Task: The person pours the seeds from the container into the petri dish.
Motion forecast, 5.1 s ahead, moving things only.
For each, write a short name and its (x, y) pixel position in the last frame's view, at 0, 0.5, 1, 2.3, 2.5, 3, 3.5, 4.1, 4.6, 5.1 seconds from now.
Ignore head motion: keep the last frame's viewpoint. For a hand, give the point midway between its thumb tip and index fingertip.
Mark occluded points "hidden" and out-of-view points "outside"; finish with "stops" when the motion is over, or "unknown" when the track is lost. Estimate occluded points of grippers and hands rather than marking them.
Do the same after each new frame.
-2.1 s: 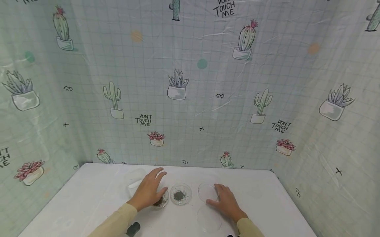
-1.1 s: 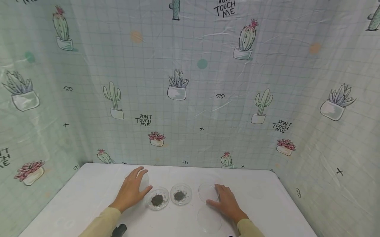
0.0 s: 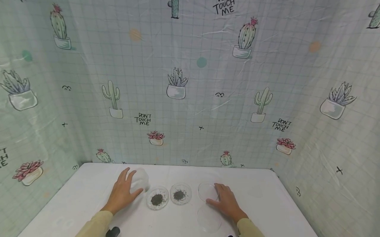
translucent plastic cup: (137, 182) (136, 182) (137, 182) (157, 176) (160, 175) (166, 174) (171, 175) (177, 176) (182, 176) (185, 176)
left hand: (137, 181) (134, 181) (134, 180) (156, 173) (158, 173) (163, 173) (168, 173) (175, 174) (179, 175) (183, 175)

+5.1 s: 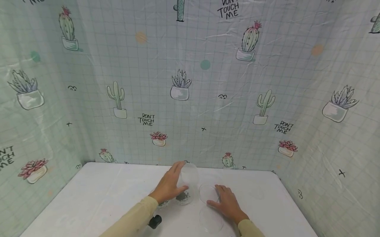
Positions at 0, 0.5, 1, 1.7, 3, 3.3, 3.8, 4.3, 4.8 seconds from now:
translucent plastic cup: (188, 176) (191, 177) (193, 177) (196, 179) (201, 181) (203, 182) (204, 183) stops
left hand: (186, 175) (188, 175) (191, 176) (196, 178) (202, 182) (204, 182) (207, 181) stops

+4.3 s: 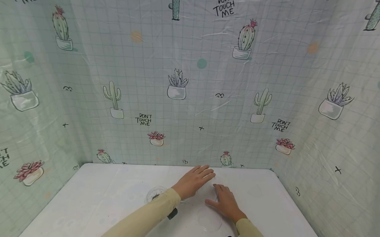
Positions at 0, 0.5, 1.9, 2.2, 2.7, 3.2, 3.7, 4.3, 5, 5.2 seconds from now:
translucent plastic cup: (204, 183) (204, 184) (197, 181) (195, 179) (189, 176) (184, 173) (179, 172) (173, 172) (166, 173) (164, 173)
left hand: (206, 181) (207, 182) (197, 175) (194, 174) (186, 173) (180, 172) (175, 172) (170, 172) (163, 172) (160, 173)

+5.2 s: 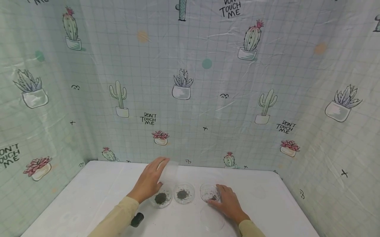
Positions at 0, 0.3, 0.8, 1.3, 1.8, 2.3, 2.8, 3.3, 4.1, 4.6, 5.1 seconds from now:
translucent plastic cup: (167, 172) (164, 173) (159, 174) (153, 177) (146, 180) (140, 183) (136, 186) (134, 187) stops
left hand: (164, 172) (160, 172) (154, 174) (147, 176) (141, 178) (134, 181) (130, 184) (129, 184) (146, 179) (162, 183) (175, 190)

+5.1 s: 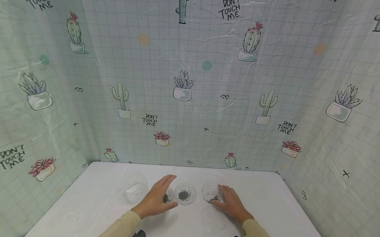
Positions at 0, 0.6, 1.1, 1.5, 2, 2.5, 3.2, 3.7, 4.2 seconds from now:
clear petri dish lid: (214, 219) (214, 219) (214, 219) (214, 219) (214, 219) (214, 219) (212, 221) (203, 209) (206, 198)
left hand: (176, 190) (189, 199) (198, 210) (202, 212) (209, 219) (211, 222) (209, 225) (202, 211) (204, 200)

